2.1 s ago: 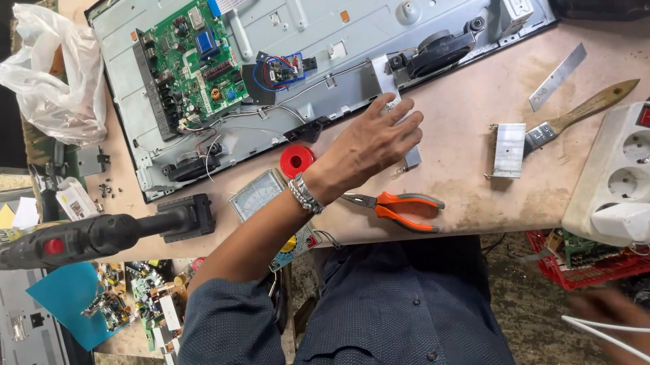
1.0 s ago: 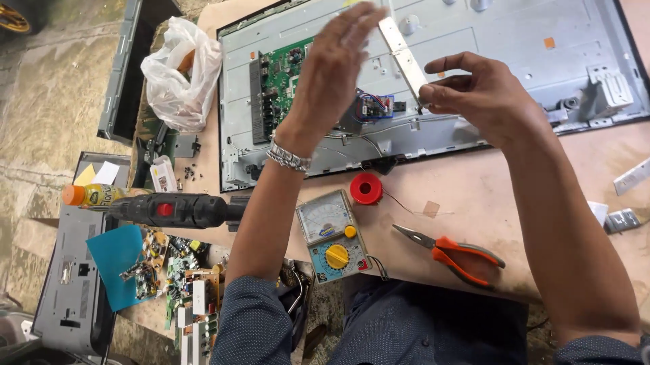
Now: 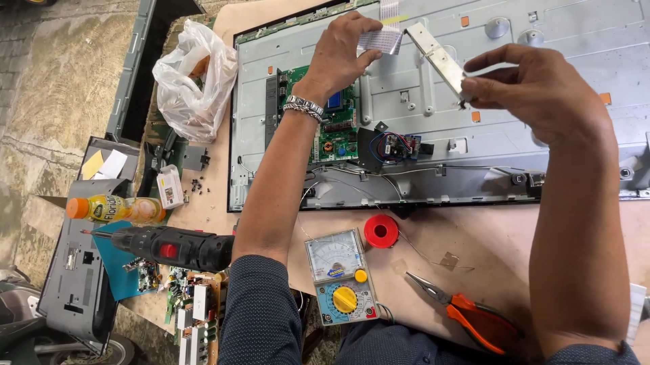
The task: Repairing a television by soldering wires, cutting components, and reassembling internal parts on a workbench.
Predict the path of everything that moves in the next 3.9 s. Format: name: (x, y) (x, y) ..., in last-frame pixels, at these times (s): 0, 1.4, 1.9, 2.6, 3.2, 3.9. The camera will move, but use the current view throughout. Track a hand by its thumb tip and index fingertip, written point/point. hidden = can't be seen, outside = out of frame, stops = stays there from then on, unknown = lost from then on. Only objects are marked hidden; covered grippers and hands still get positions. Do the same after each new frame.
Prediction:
long flat aluminium heatsink bar: (437, 58) (369, 74) stops
white flat ribbon cable: (384, 40) (372, 57) stops
left hand: (381, 54)/(378, 26) (361, 116)/(360, 111) (362, 119)/(362, 115) (356, 131)/(364, 115) stops
right hand: (467, 83)/(468, 71) (379, 112)/(369, 96) (380, 108)/(374, 96) stops

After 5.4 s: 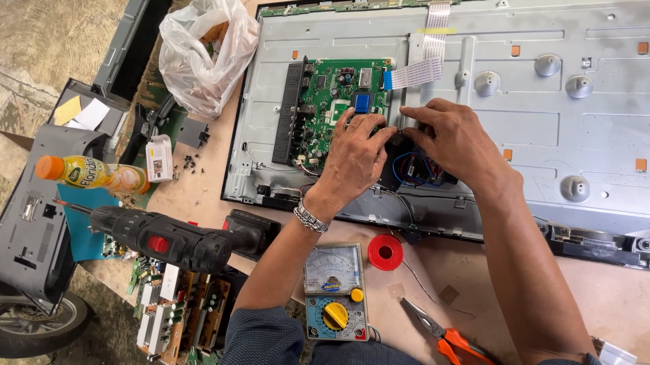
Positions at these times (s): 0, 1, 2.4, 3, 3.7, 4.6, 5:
long flat aluminium heatsink bar: (413, 89) (412, 91) (414, 89) (414, 90) (412, 89) (415, 90) (437, 95)
left hand: (379, 146)/(394, 131) (382, 136)/(393, 129) (392, 131)/(393, 130) (373, 131)/(381, 128) (390, 131)/(393, 128) (393, 130)/(397, 128) (393, 144)/(401, 137)
right hand: (410, 130)/(403, 111) (414, 132)/(405, 113) (419, 125)/(415, 98) (420, 129)/(415, 106) (414, 129)/(407, 109) (416, 131)/(405, 121) (449, 112)/(451, 117)

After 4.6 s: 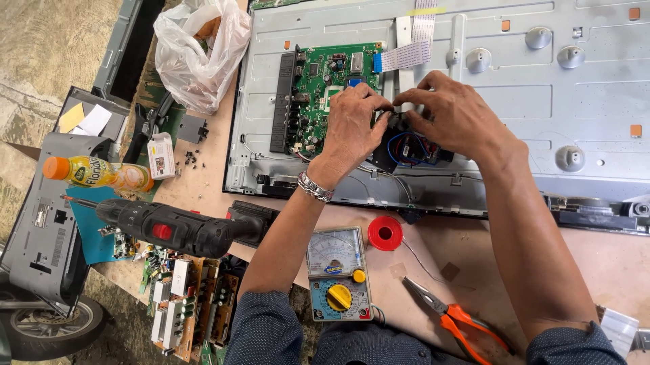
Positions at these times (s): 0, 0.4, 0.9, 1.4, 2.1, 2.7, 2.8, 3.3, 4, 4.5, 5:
long flat aluminium heatsink bar: (405, 71) (426, 74) (499, 191) (440, 264) (447, 294) (451, 294) (442, 324) (473, 339) (474, 330) (484, 329) (490, 336)
orange-handled needle-nose pliers: (451, 316) (451, 316) (451, 316) (453, 318) (517, 331) (503, 316) (501, 316) (506, 316) (503, 311) (508, 309) (514, 317)
left hand: (386, 113)/(390, 111) (384, 125)/(392, 117) (521, 225)/(529, 170) (465, 279)/(455, 266) (478, 311)/(478, 295) (484, 305)/(487, 287) (490, 304)/(486, 298) (522, 315)/(512, 290) (509, 309)/(502, 287) (516, 314)/(515, 294) (531, 312)/(530, 296)
right hand: (408, 112)/(397, 103) (438, 89)/(442, 95) (544, 200)/(549, 191) (450, 358)/(468, 314) (509, 350)/(526, 316) (493, 331)/(507, 298) (491, 331)/(507, 297) (494, 322)/(506, 295) (493, 314)/(504, 293) (492, 299)/(491, 302) (501, 315)/(506, 298)

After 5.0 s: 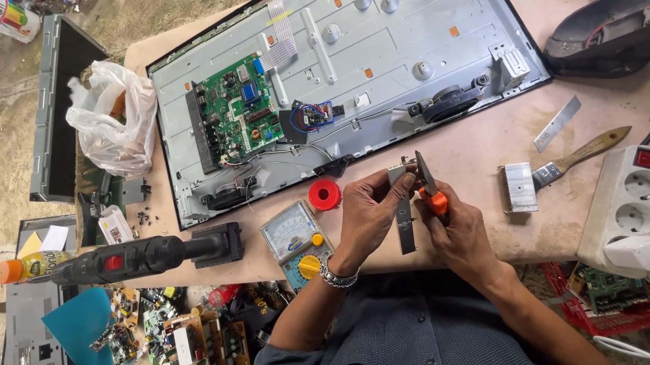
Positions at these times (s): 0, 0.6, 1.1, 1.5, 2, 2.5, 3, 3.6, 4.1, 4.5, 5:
long flat aluminium heatsink bar: (402, 211) (403, 210) (407, 209) (405, 209) (382, 202) (342, 148) (323, 107) (300, 80) (280, 58) (269, 56) (262, 56)
orange-handled needle-nose pliers: (436, 202) (435, 201) (435, 201) (431, 202) (453, 194) (443, 206) stops
white flat ribbon cable: (279, 53) (279, 53) (279, 53) (279, 53) (279, 53) (279, 53) (282, 52) (285, 51) (274, 27) (270, 40) (276, 48)
left hand: (414, 174)/(415, 167) (416, 174)/(416, 168) (415, 176)/(415, 169) (414, 176)/(415, 166) (395, 167)/(396, 156) (361, 158)/(352, 122) (295, 77)/(281, 35) (272, 68)/(270, 47) (261, 38)/(254, 17) (254, 53)/(247, 33) (266, 95)/(269, 90)
right hand: (420, 202)/(420, 188) (417, 204)/(421, 183) (419, 201)/(420, 186) (418, 204)/(416, 191) (434, 195)/(438, 175) (423, 189)/(428, 158) (365, 130)/(361, 118) (325, 92)/(326, 86) (300, 74)/(299, 71) (283, 86)/(281, 79) (281, 87)/(269, 77)

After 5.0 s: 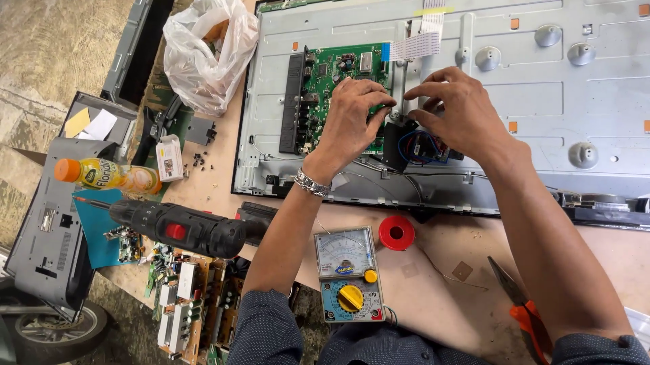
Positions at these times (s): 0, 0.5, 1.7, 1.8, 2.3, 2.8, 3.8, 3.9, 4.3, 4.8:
long flat aluminium heatsink bar: (412, 69) (414, 66) (413, 66) (413, 67) (413, 67) (413, 66) (418, 86) (437, 107) (539, 167) (589, 338)
left hand: (389, 108)/(396, 104) (391, 120)/(399, 112) (387, 125)/(395, 109) (388, 126)/(396, 111) (389, 127)/(397, 112) (391, 123)/(397, 108) (418, 114)/(427, 106) (424, 124)/(432, 119) (500, 256)/(517, 251) (518, 325)/(548, 309)
right hand: (416, 111)/(407, 95) (418, 111)/(412, 94) (418, 109)/(412, 92) (419, 109)/(413, 92) (418, 109)/(412, 90) (417, 107)/(411, 90) (439, 99)/(436, 92) (449, 108)/(446, 101) (533, 247)/(546, 231) outside

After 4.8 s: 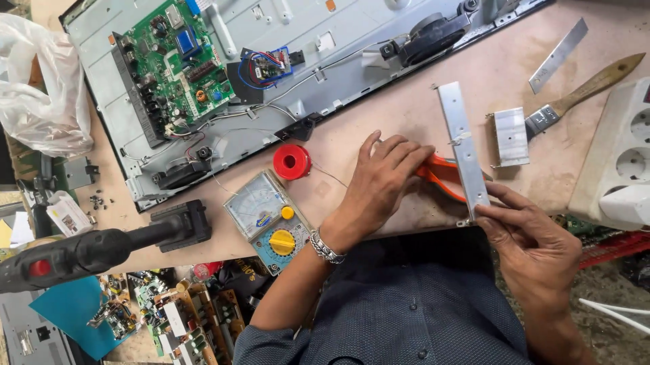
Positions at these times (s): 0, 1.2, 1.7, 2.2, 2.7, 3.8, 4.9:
long flat aluminium heatsink bar: (463, 150) (435, 145) (437, 147) (437, 152) (437, 152) (407, 171) (413, 174)
orange-handled needle-nose pliers: (425, 166) (336, 235) (365, 161) (400, 249) (385, 274) (376, 262) (371, 279)
left hand: (419, 178)/(429, 148) (322, 221)/(323, 212) (396, 154)/(394, 141) (440, 237)/(424, 226) (389, 290)/(401, 269) (374, 277)/(388, 255) (379, 290)/(390, 277)
right hand: (476, 218)/(481, 205) (454, 203)/(457, 187) (457, 208)/(459, 196) (402, 268)/(398, 259) (413, 281)/(403, 267) (428, 210)/(429, 187) unknown

